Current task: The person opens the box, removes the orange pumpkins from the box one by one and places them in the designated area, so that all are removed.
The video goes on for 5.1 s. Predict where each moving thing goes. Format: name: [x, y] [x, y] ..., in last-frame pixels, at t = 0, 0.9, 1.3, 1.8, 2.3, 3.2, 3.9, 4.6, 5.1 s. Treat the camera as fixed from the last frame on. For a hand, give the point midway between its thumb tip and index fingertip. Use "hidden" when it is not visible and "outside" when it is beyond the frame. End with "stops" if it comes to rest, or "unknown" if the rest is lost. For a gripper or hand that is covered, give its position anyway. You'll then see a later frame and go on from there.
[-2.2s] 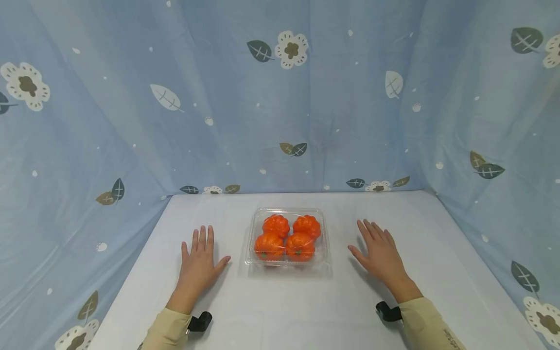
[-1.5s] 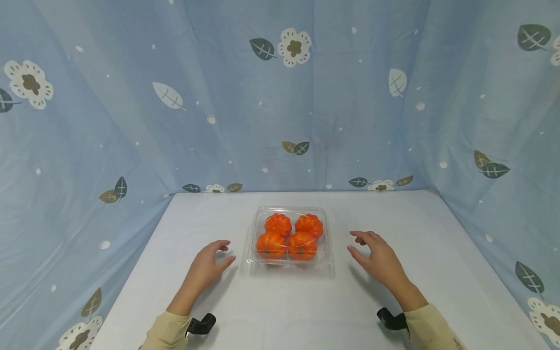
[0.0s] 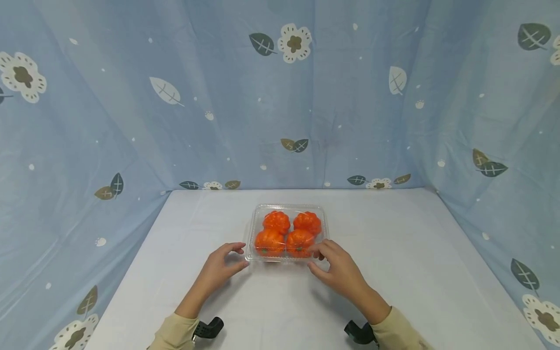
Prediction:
right hand: [306, 263] [272, 265] [260, 264] [253, 260] stops

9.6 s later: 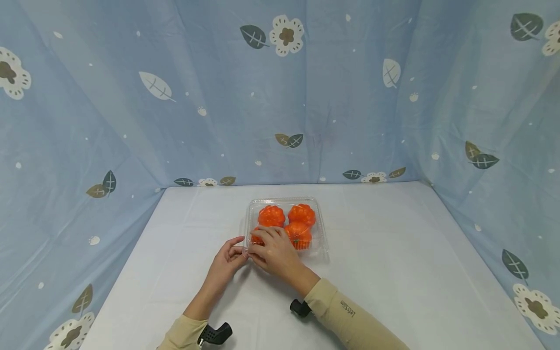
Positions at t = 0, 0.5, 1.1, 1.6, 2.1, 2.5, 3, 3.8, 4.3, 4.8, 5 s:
right hand: [246, 255] [246, 251] [260, 247] [272, 247] [283, 248] [290, 248] [303, 247] [314, 246] [316, 246] stops

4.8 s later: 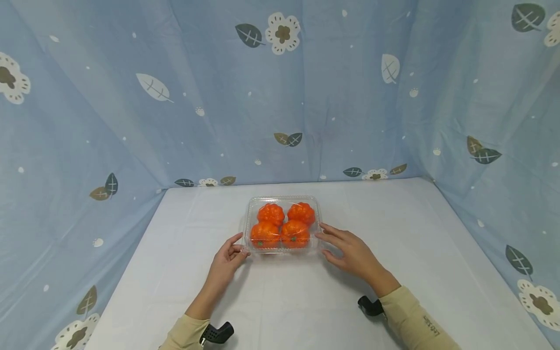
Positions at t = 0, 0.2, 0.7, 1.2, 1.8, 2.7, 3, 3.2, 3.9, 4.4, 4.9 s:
left hand: [242, 245] [242, 245] [243, 245] [243, 245] [243, 245] [242, 246] [244, 250] [246, 252] [264, 258] [266, 258] [247, 253]

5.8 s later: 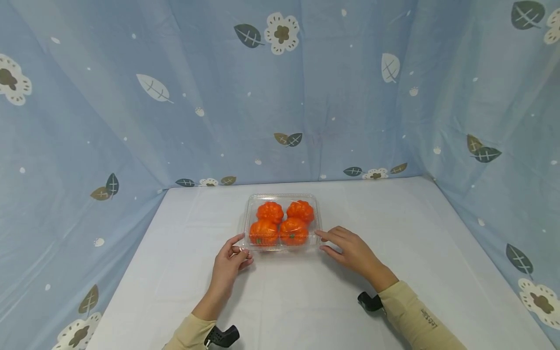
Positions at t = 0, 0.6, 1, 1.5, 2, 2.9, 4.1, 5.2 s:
right hand: [318, 244] [320, 249] [317, 243] [316, 243] [315, 241] [313, 233] [318, 243] [318, 241]

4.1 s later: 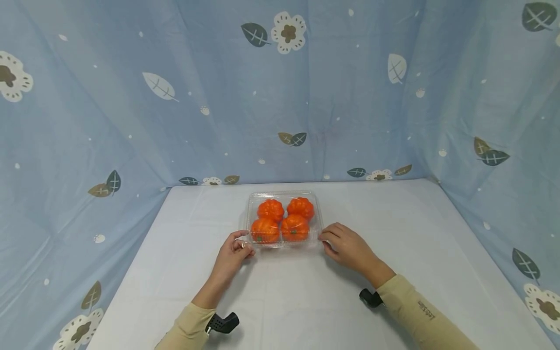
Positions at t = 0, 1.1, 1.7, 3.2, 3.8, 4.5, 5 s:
right hand: [321, 244] [321, 242] [319, 239] [321, 237] [326, 227] [318, 232] [308, 231]

